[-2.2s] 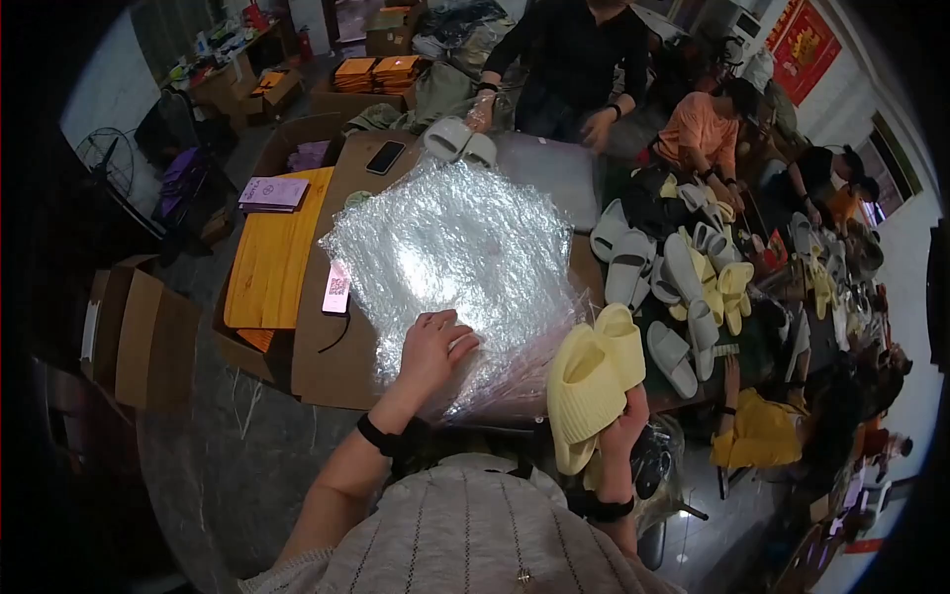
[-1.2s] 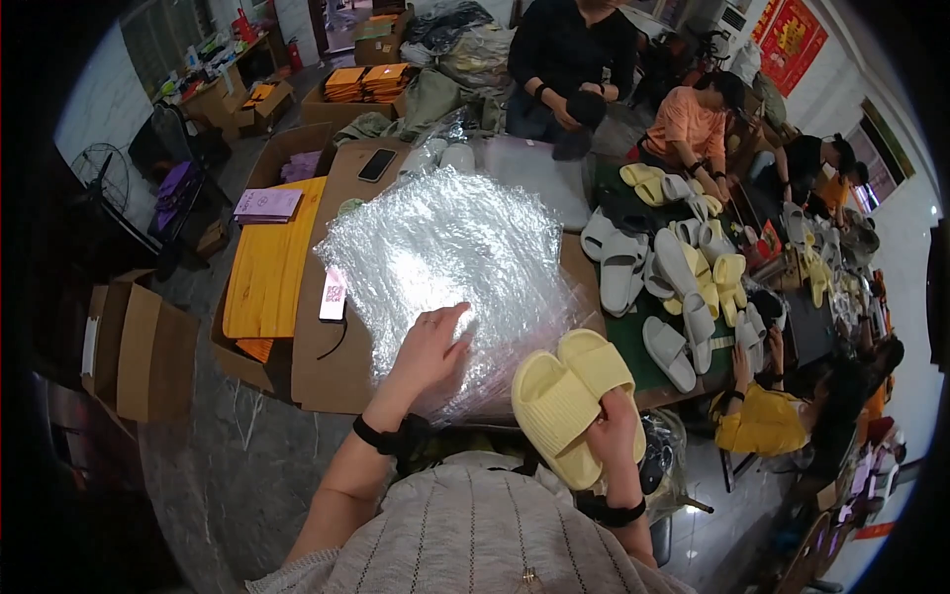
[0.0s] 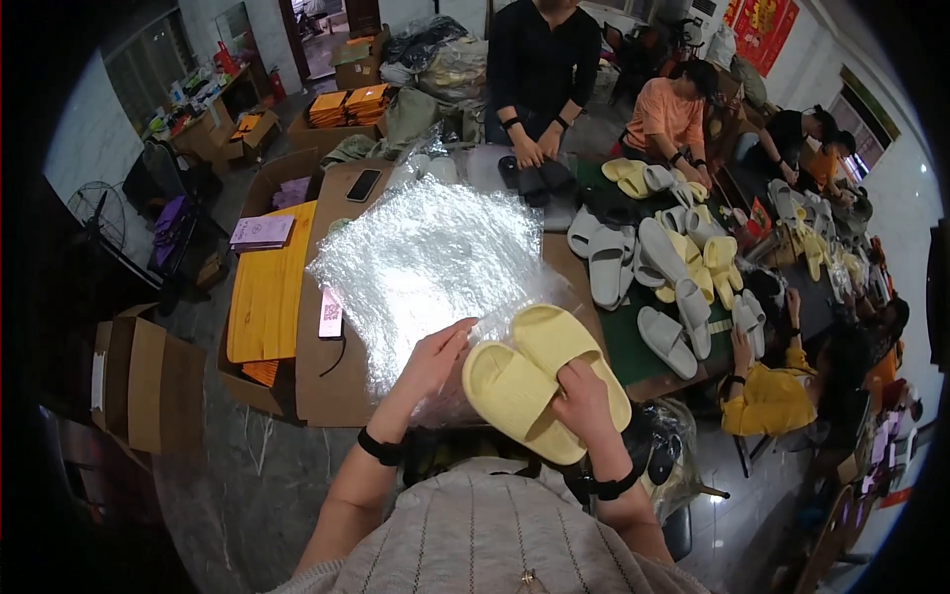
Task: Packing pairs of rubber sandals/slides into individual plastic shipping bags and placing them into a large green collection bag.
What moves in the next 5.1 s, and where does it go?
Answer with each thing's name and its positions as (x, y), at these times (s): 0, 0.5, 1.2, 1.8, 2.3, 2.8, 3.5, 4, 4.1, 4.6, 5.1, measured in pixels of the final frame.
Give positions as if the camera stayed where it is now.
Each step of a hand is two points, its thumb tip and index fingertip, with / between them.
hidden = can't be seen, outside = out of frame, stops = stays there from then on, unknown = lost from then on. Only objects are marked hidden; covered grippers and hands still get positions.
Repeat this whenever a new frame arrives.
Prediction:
pair of yellow slides: (543, 380) (518, 352) (483, 307) (482, 293) (629, 394) (653, 443) (655, 434) stops
pair of gray slides: (678, 331) (678, 331) (678, 331) (678, 331) (678, 331) (678, 331) (678, 331) (670, 330) (664, 327) (603, 357) (580, 365)
clear plastic bag: (472, 334) (487, 330) (486, 334) (486, 308) (626, 390) (649, 450) (656, 437) stops
left hand: (463, 335)/(473, 322) (516, 397)/(531, 372) (444, 363)/(413, 322) (443, 365)/(420, 321) (437, 387)/(413, 330) (424, 386)/(404, 329) unknown
right hand: (555, 395)/(559, 383) (533, 367)/(538, 354) (552, 470)/(533, 448) (468, 292)/(475, 291) (608, 402)/(617, 396) (638, 446)/(637, 450) (631, 403)/(632, 402) (657, 335)/(679, 330) (655, 331)/(674, 333) (590, 354)/(613, 346) (570, 368)/(582, 370)

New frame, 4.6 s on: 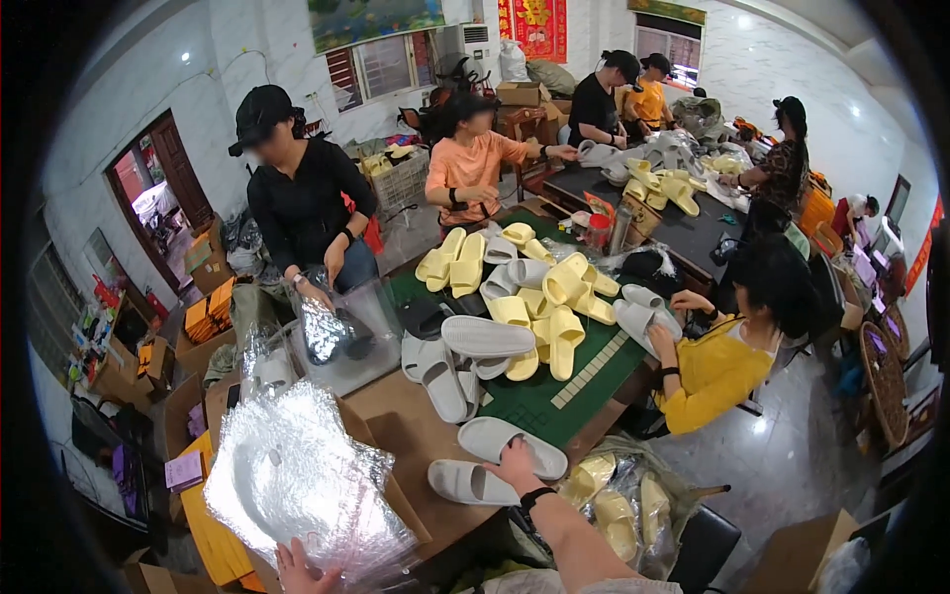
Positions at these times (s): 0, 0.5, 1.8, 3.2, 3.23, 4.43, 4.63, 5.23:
pair of gray slides: (496, 463) (479, 481) (461, 506) (344, 481) (338, 488) (455, 486) (563, 498) (615, 507)
clear plastic bag: hidden hidden (355, 501) (366, 501) (365, 502) (456, 492) (562, 506) (614, 514)
left hand: (335, 572)/(295, 541) (343, 576)/(298, 550) (341, 550)/(332, 542) (312, 572)/(304, 558) (305, 567)/(295, 552) (317, 556)/(294, 535) stops
right hand: (484, 466)/(506, 444) (472, 487)/(488, 481) (454, 528)/(453, 505) (346, 546)/(340, 507) (354, 558)/(345, 521) (454, 500)/(467, 499) (556, 506)/(563, 508) (598, 532)/(628, 512)

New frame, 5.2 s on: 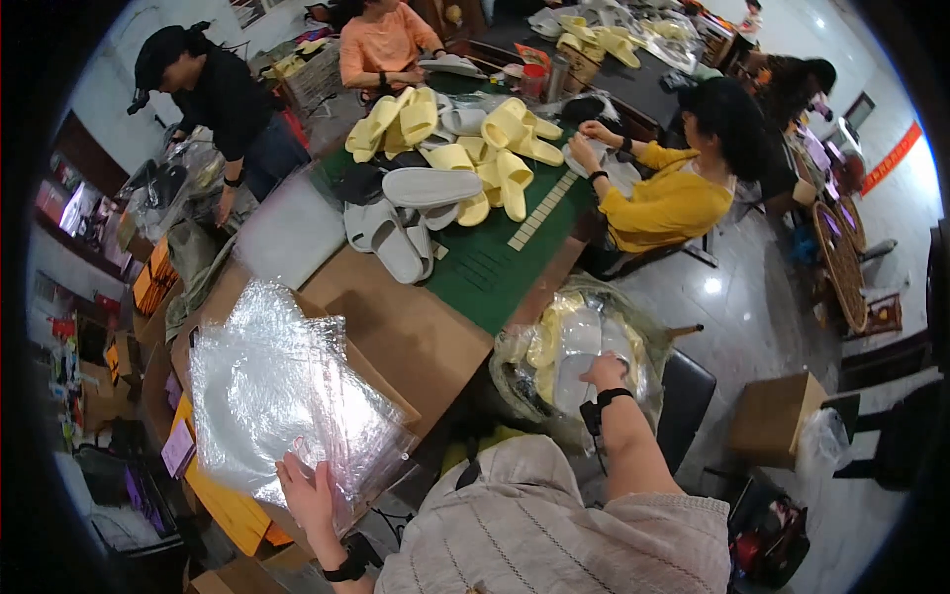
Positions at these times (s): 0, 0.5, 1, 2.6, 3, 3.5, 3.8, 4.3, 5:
pair of gray slides: (414, 214) (414, 214) (391, 228) (312, 472) (313, 438) (330, 395) (343, 397) (389, 397) (421, 380)
left hand: (321, 467)/(285, 454) (327, 467)/(287, 457) (334, 471)/(293, 463) (323, 463)/(315, 436) (314, 449)/(297, 435) (334, 466)/(293, 450) (326, 457)/(296, 434) (315, 445)/(304, 441) (316, 438)/(311, 431)
right hand: (582, 378)/(607, 354) (425, 286)/(436, 271) (413, 279)/(414, 279) (337, 456)/(327, 436) (324, 417)/(324, 410) (333, 399)/(345, 384) (357, 390)/(373, 383) (411, 391)/(424, 385) (441, 381)/(443, 375)

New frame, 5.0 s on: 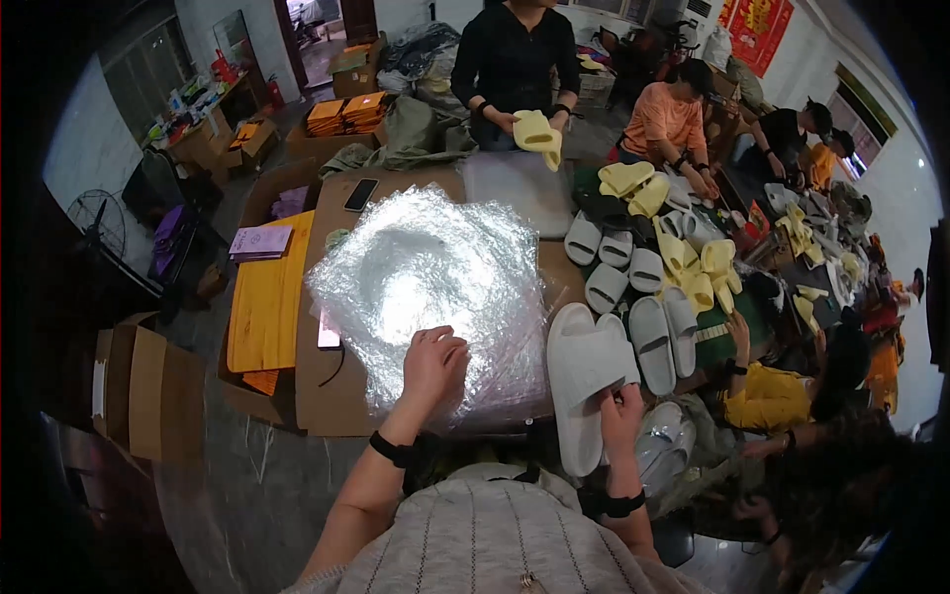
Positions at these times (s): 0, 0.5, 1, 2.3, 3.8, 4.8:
pair of gray slides: (591, 379) (577, 384) (548, 389) (481, 316) (505, 321) (586, 339)
clear plastic bag: (463, 334) (463, 338) (457, 335) (484, 349) (509, 337) (590, 346)
left hand: (462, 352)/(459, 344) (458, 362)/(452, 346) (440, 348)/(432, 336) (484, 416)/(489, 400) (391, 350)/(350, 329) (396, 348)/(366, 304)
right hand: (603, 390)/(606, 388) (593, 394)/(596, 382) (567, 398)/(571, 387) (476, 330)/(491, 319) (501, 324)/(511, 326) (526, 320)/(536, 306)

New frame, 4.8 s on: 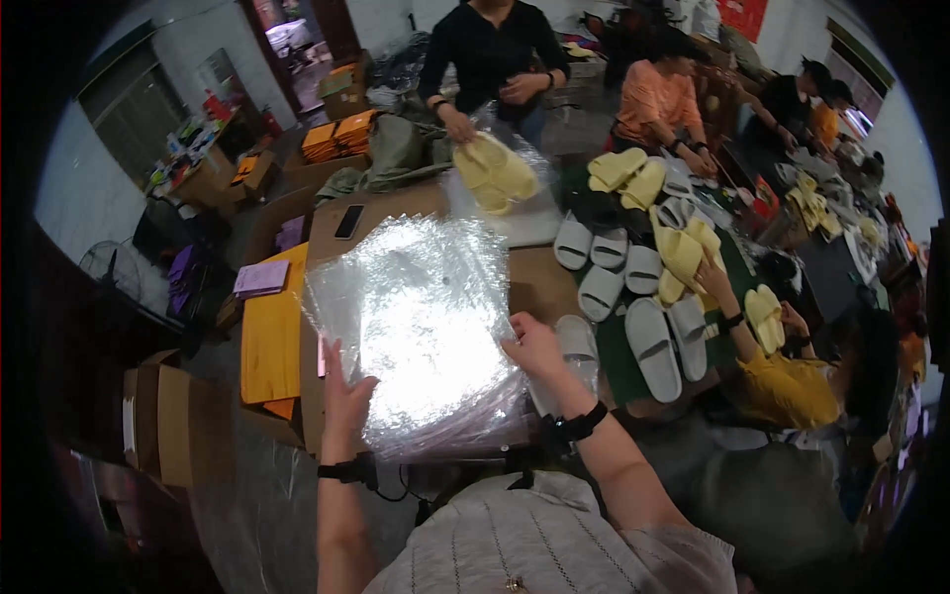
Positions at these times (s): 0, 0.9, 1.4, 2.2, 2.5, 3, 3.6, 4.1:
pair of gray slides: (668, 343) (656, 335) (655, 379) (502, 437) (496, 416) (448, 339) (429, 365) (459, 342)
clear plastic bag: hidden hidden (423, 355) (427, 353) (425, 355) (446, 363) (447, 378) (465, 355)
left hand: (372, 381)/(339, 343) (432, 428)/(415, 393) (416, 399)/(415, 389) (445, 382)/(445, 373) (453, 394)/(457, 383) (480, 459)/(488, 443) (398, 386)/(379, 360) (416, 400)/(389, 367)
right hand: (498, 342)/(511, 324) (670, 341)/(673, 346) (668, 383)/(660, 369) (521, 434)/(537, 433) (506, 408)/(523, 411) (456, 344)/(474, 348) (467, 412)/(478, 403) (464, 337)/(478, 336)

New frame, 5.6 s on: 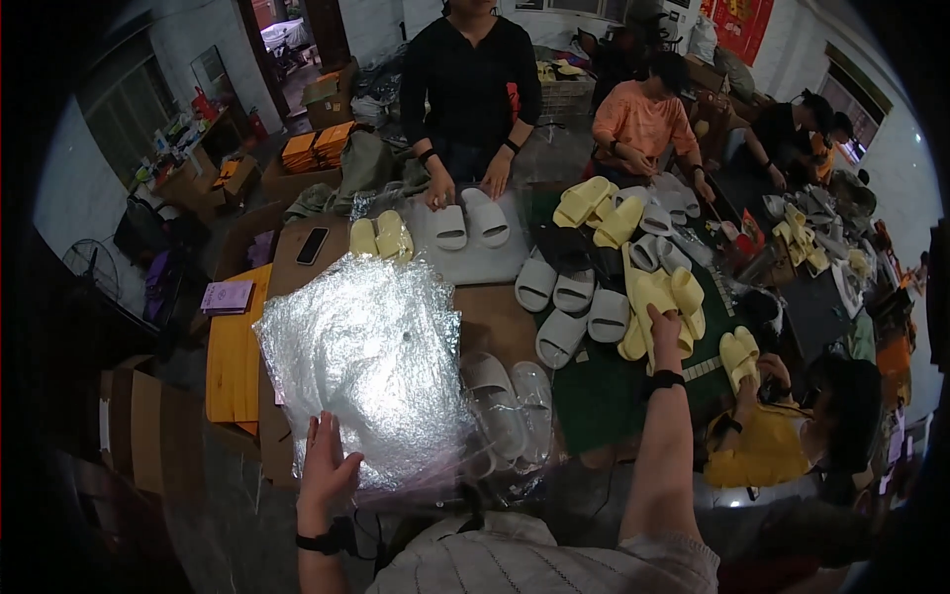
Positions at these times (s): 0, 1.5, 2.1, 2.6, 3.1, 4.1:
pair of yellow slides: (663, 304) (287, 425) (360, 396) (479, 469) (412, 516) (378, 521)
left hand: (359, 459)/(327, 414) (380, 447)/(359, 420) (380, 448)/(349, 410) (373, 450)/(372, 436) (372, 445)/(370, 423) (369, 444)/(377, 435)
right hand: (648, 309)/(658, 305) (363, 423)/(364, 403) (406, 366)/(420, 359) (525, 445)/(528, 435) (478, 495)/(484, 482) (447, 503)/(455, 492)

